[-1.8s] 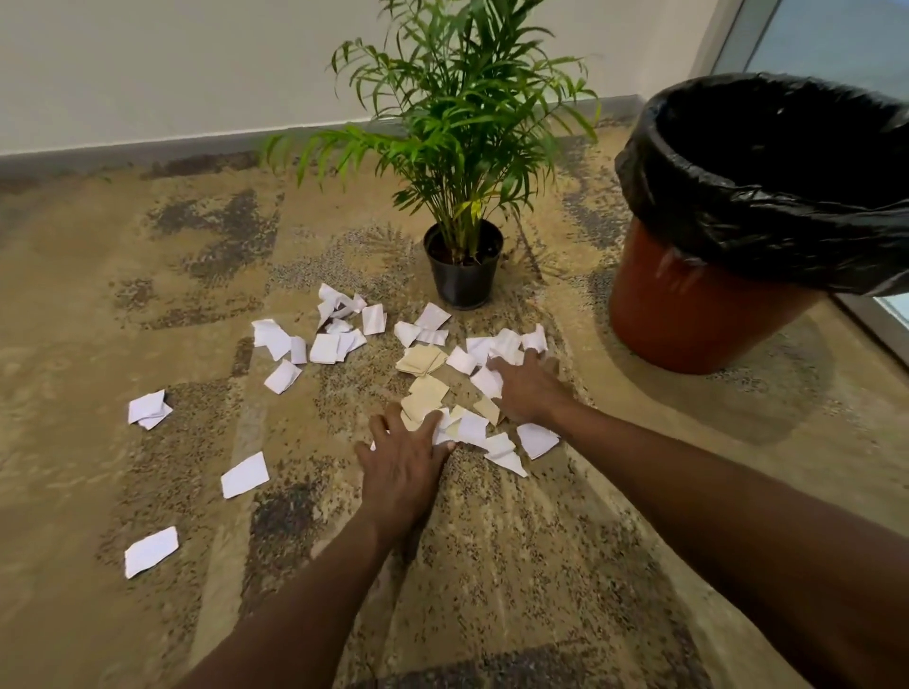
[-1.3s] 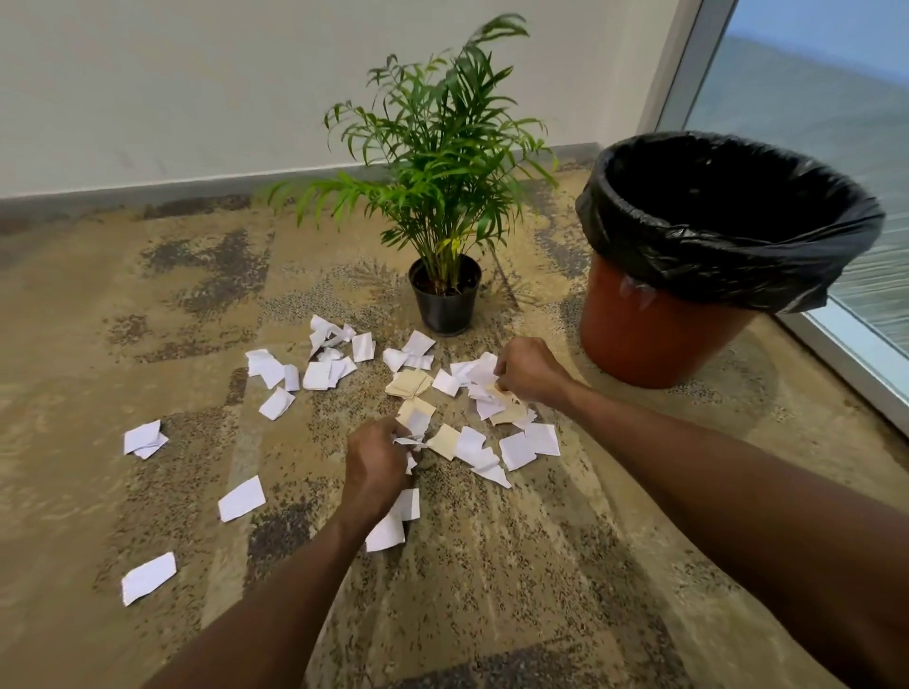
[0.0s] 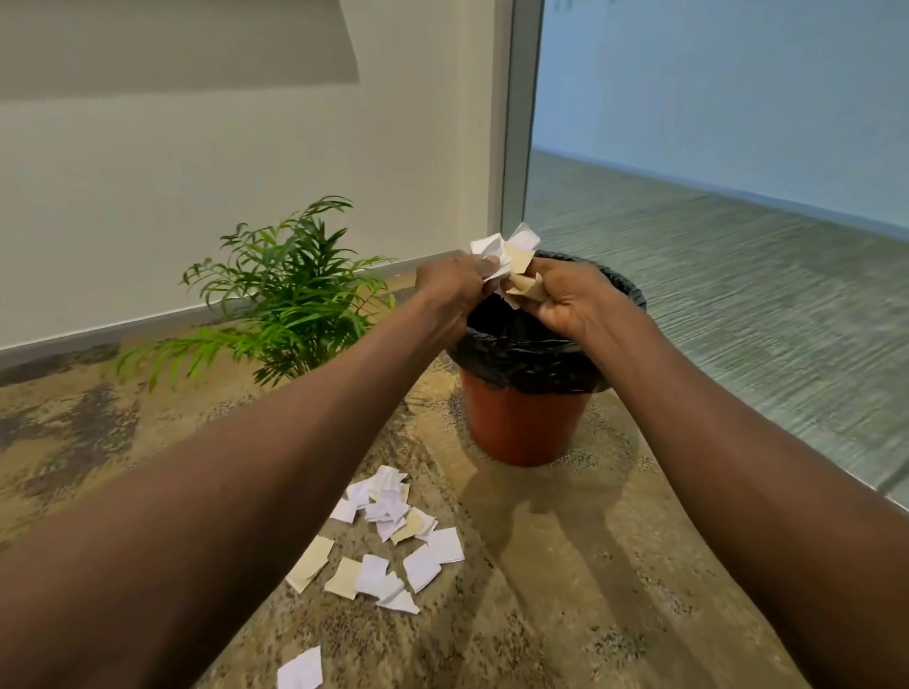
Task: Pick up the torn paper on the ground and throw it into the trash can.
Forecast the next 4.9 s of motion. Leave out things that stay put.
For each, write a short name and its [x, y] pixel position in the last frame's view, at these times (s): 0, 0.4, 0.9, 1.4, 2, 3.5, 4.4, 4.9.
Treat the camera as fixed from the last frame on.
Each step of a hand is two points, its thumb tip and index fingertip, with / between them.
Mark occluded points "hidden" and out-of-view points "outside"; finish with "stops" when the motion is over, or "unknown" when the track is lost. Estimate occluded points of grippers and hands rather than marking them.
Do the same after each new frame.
bunch of white paper scraps: [384, 494] [384, 494] [384, 494] [384, 494] [380, 512] [424, 341] [565, 329] hidden
small bunch of cream and white paper scraps: [358, 577] [358, 577] [358, 577] [358, 577] [349, 564] [374, 409] hidden hidden
left hand: [500, 267]/[497, 269] [505, 242]/[512, 272] [387, 359]/[396, 363] [380, 590]/[322, 523] [390, 581]/[370, 545] [364, 415]/[369, 393] [496, 268]/[510, 272] [411, 348]/[427, 337]
right hand: [513, 273]/[502, 266] [566, 278]/[566, 274] [444, 280]/[439, 285] [393, 525]/[384, 458] [392, 542]/[365, 502] [410, 366]/[410, 341] [542, 284]/[550, 272] [461, 293]/[452, 294]

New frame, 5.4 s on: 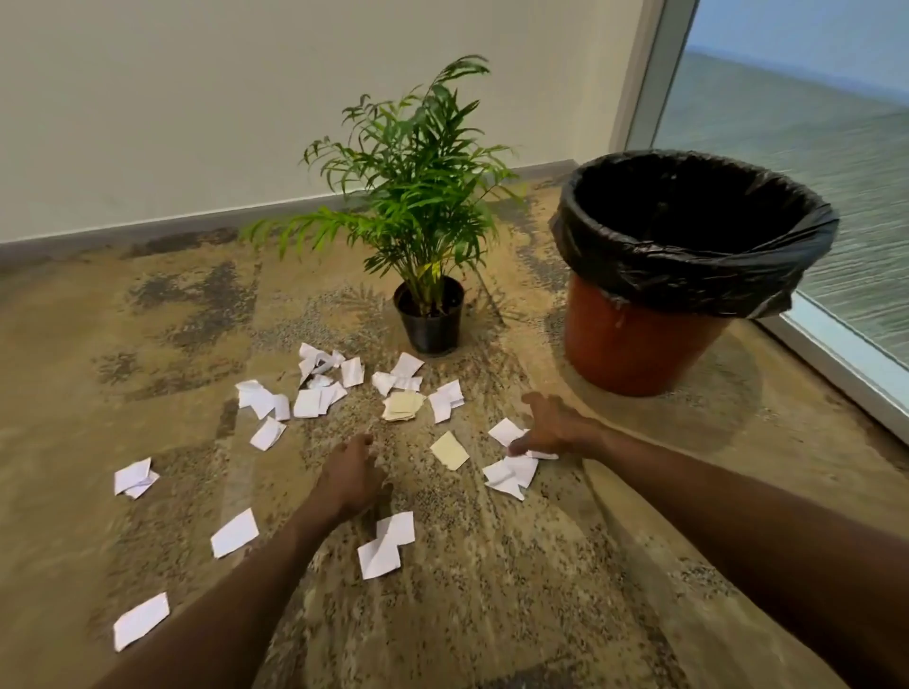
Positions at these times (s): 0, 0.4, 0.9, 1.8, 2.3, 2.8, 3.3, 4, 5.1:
bunch of white and cream paper scraps: [405, 392] [405, 392] [430, 391] [393, 465] [377, 456] [465, 499] [465, 504] [459, 498] [656, 128]
bunch of white paper scraps with a cream piece: [514, 463] [514, 463] [504, 469] [459, 456] [486, 439] [513, 474] [494, 479] [515, 471] [698, 130]
left hand: [380, 467]/[369, 439] [454, 393]/[414, 355] [430, 394]/[428, 386] [400, 476]/[385, 461] [393, 453]/[377, 446] [472, 480]/[473, 480] [478, 498]/[479, 478] [467, 484]/[472, 479] [638, 128]/[625, 142]
right hand: [507, 453]/[527, 400] [497, 496]/[505, 412] [496, 495]/[506, 412] [454, 479]/[448, 425] [486, 458]/[486, 440] [510, 489]/[519, 463] [488, 525]/[472, 449] [508, 494]/[511, 487] [650, 152]/[662, 144]

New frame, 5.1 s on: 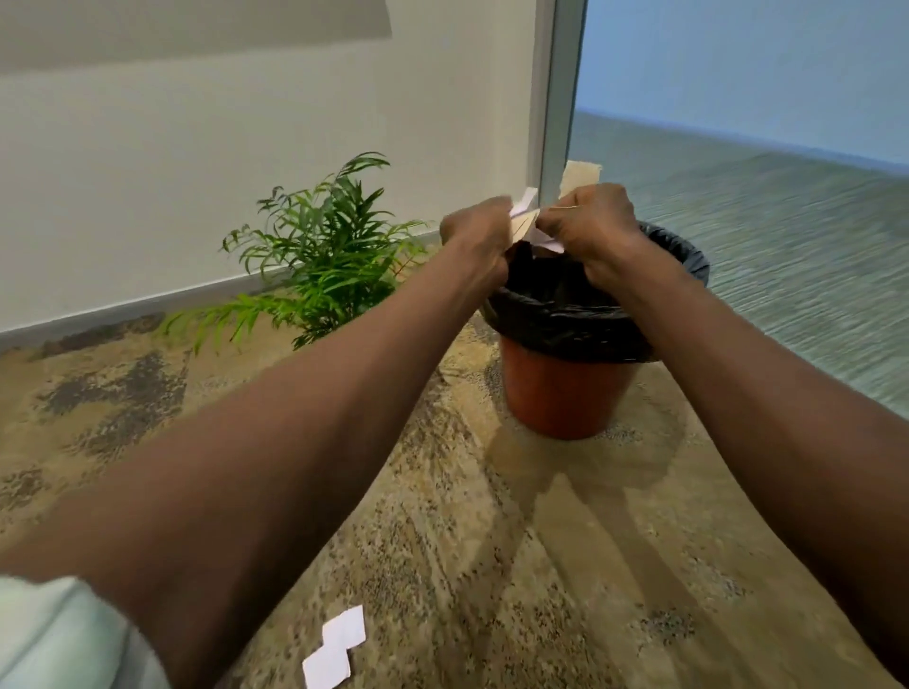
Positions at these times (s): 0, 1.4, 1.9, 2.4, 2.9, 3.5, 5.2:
bunch of white paper scraps: [258, 467] [258, 467] [258, 467] [258, 467] [258, 467] [246, 475] [344, 375]
small bunch of white paper scraps: [31, 627] [31, 627] [31, 627] [31, 627] [31, 627] [58, 593] [276, 435]
left hand: [518, 209]/[511, 219] [251, 547]/[277, 537] outside outside [180, 651]/[188, 649] [163, 533]/[105, 516] [250, 424]/[261, 424]
right hand: [534, 227]/[541, 221] [354, 543]/[352, 555] [322, 681]/[320, 611] [327, 678]/[323, 639] [276, 535]/[284, 508] [228, 515]/[223, 452] [316, 381]/[325, 377]

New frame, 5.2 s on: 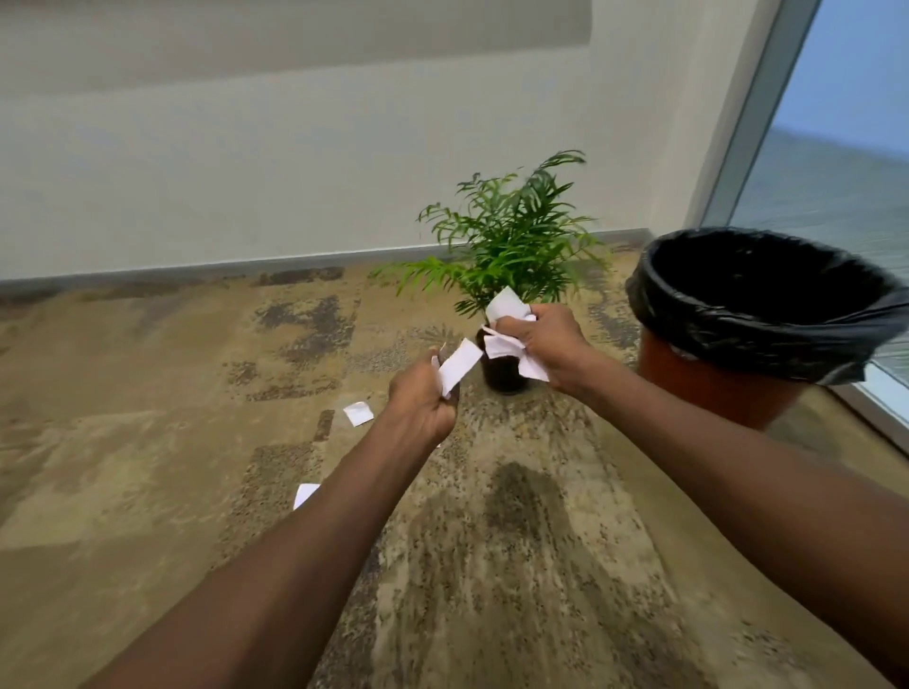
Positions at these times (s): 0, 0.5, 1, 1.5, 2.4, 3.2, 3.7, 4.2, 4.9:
bunch of white paper scraps: [511, 334] [684, 246] [749, 285] hidden hidden hidden hidden hidden hidden
small bunch of white paper scraps: [456, 367] [582, 332] [712, 295] hidden hidden hidden hidden hidden hidden
bunch of crumpled white paper scraps: hidden hidden hidden hidden [404, 436] [364, 407] [363, 410] [429, 437] [427, 440]
left hand: [443, 352]/[450, 354] [633, 254]/[635, 251] [735, 219]/[727, 246] [629, 254]/[655, 272] [337, 525]/[298, 504] [328, 495]/[314, 475] [326, 497]/[316, 477] [325, 497]/[315, 479] [315, 473]/[307, 476]
right hand: [492, 332]/[498, 332] [659, 242]/[668, 238] [804, 252]/[777, 244] [729, 230]/[698, 241] [399, 465]/[421, 439] [380, 403]/[373, 405] [363, 414]/[368, 406] [433, 454]/[428, 429] [429, 448]/[435, 442]

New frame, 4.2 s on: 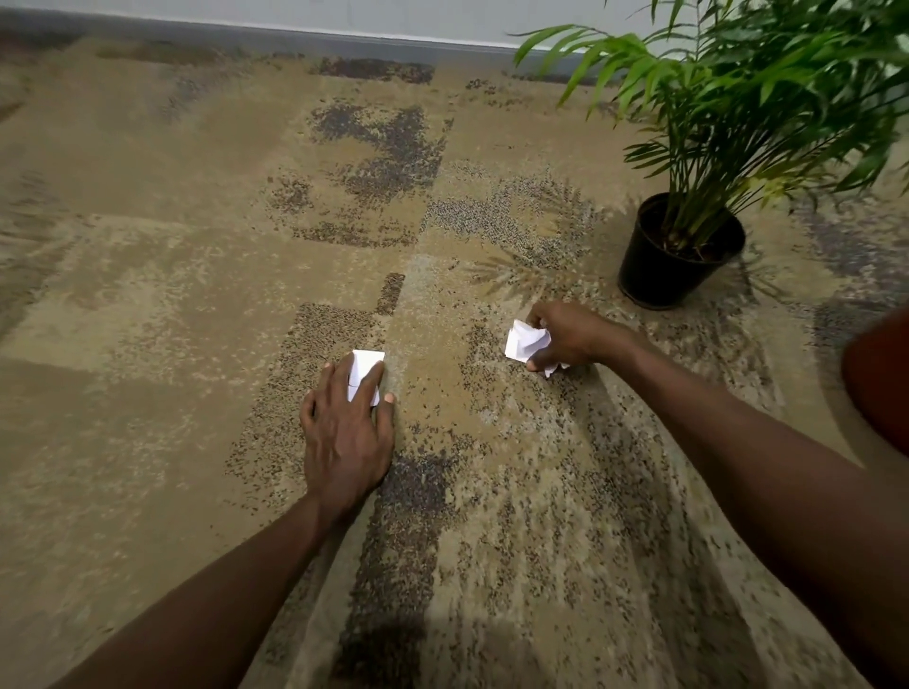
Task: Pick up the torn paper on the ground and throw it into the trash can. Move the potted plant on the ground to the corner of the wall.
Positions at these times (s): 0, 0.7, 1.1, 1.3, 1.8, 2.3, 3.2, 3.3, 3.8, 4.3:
small potted palm: [717, 149] [717, 149] [717, 149] [717, 149] [717, 149] [717, 149] [717, 149] [717, 149] [717, 149] [741, 120]
bunch of crumpled white paper scraps: [530, 345] [527, 348] [564, 361] [598, 356] outside outside hidden hidden hidden hidden
pair of white paper scraps: [365, 378] [368, 364] [379, 376] [453, 383] [874, 302] outside hidden hidden hidden hidden
left hand: [385, 396]/[374, 366] [376, 360]/[364, 360] [383, 378]/[376, 385] [449, 373]/[462, 394] [877, 280]/outside unknown
right hand: [532, 369]/[529, 332] [528, 361]/[535, 352] [553, 378]/[555, 363] [583, 376]/[583, 363] outside outside outside outside/[899, 327] [707, 287]/[715, 236] [699, 281]/[689, 254]

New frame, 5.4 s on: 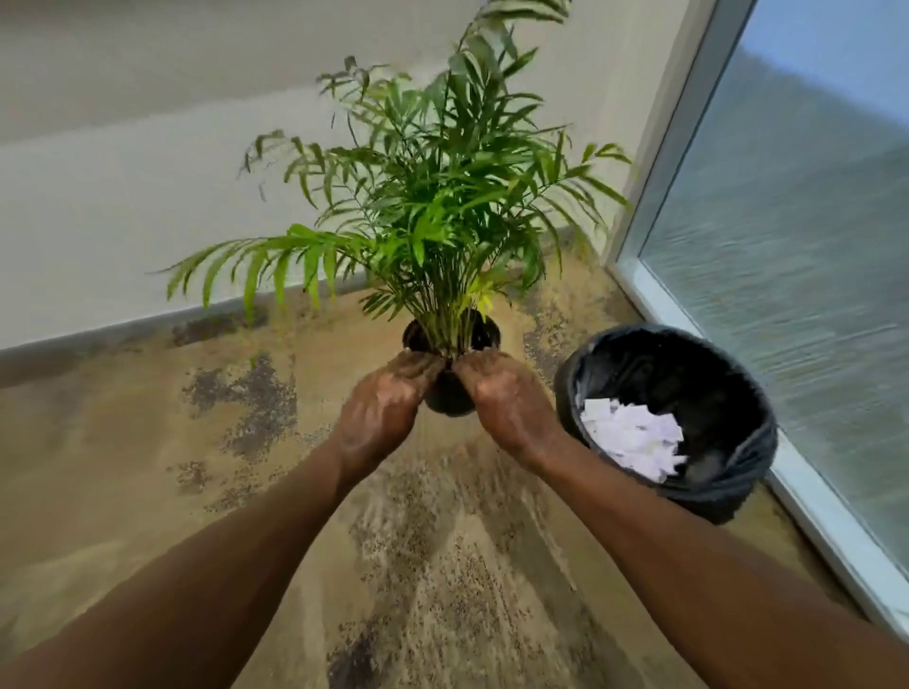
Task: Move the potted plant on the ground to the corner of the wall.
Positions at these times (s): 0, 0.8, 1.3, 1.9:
small potted palm: [447, 241] outside outside [569, 136]
left hand: [420, 385]/[437, 366] [487, 147]/[499, 168] [537, 144]/[543, 165] [552, 213]/[555, 221]
right hand: [474, 388]/[464, 376] [535, 174]/[524, 171] [566, 167]/[563, 162] [567, 222]/[564, 228]

